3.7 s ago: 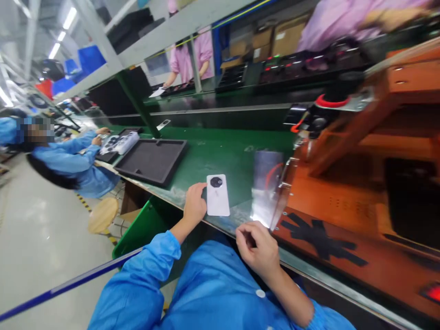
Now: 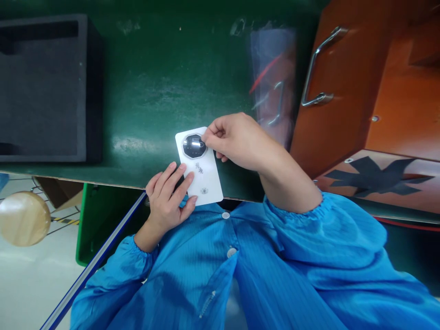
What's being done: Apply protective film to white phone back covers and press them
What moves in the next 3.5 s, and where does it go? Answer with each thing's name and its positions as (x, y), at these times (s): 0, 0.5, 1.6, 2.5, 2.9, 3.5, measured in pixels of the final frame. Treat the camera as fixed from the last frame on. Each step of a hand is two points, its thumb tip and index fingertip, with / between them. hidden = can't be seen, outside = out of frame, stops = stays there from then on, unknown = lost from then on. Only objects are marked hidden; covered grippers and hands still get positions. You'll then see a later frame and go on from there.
right hand: (199, 141)/(207, 146) (203, 141)/(208, 144) (203, 141)/(207, 150) (209, 141)/(209, 149) (209, 144)/(208, 149) (214, 143)/(207, 134)

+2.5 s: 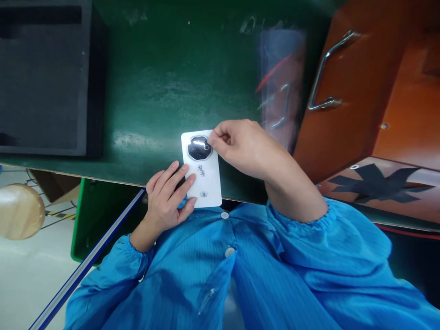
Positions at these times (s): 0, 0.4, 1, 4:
white phone back cover: (201, 169) (201, 169) (201, 169) outside
left hand: (193, 196)/(196, 176) (194, 196)/(194, 177) (193, 196)/(195, 176) (183, 150)/(183, 141)
right hand: (213, 140)/(213, 148) (213, 143)/(211, 148) (218, 142)/(212, 133) unknown

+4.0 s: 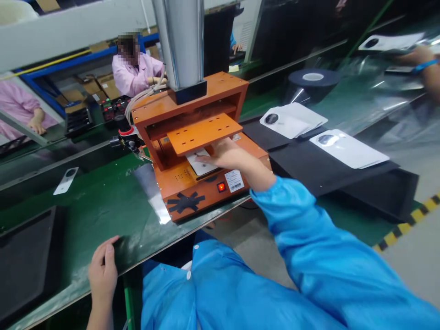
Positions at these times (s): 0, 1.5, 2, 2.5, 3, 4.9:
left hand: (112, 245)/(119, 239) (156, 174)/(163, 166) (159, 172)/(161, 164) (150, 181)/(156, 173) (186, 207)/(159, 187) unknown

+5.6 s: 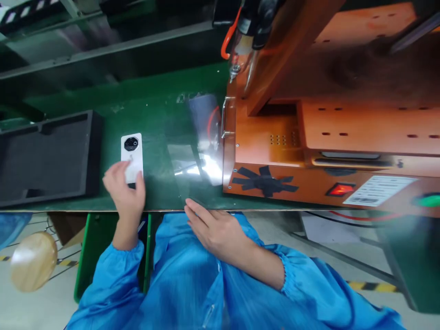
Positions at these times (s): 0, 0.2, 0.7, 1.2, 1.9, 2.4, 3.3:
white phone back cover: (132, 158) (131, 159) (131, 159) (131, 159) (130, 162) (164, 188) (169, 187)
small clear protective film: hidden hidden (183, 169) (181, 171) (161, 190) (162, 173) (156, 176)
left hand: (143, 172)/(135, 161) (181, 178)/(180, 166) (180, 179)/(183, 178) (179, 178)/(183, 179) (155, 195)/(134, 169) (182, 216)/(171, 199) (186, 214)/(178, 196)
right hand: (195, 219)/(186, 207) (201, 209)/(194, 202) (184, 177)/(183, 178) (185, 181)/(185, 183) (166, 178)/(173, 190) (161, 166)/(166, 172) (162, 170)/(161, 174)

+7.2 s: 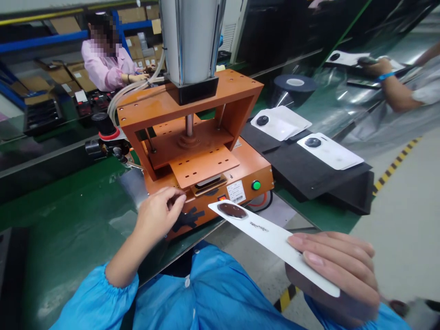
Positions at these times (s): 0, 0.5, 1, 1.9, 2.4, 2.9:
white phone back cover: (210, 182) hidden hidden (200, 258) (205, 260) (215, 253)
white phone back cover: hidden (274, 219) (252, 196) (196, 167) (198, 168) (200, 170)
left hand: (184, 196)/(182, 200) (204, 171)/(201, 169) (198, 150)/(203, 152) (191, 274)/(188, 292) (197, 271)/(193, 288) (200, 264)/(201, 264)

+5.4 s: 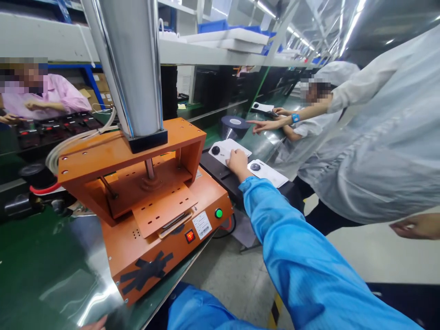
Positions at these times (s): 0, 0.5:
white phone back cover: (229, 154) (224, 166)
right hand: (227, 160)/(231, 152) (234, 186)/(239, 179)

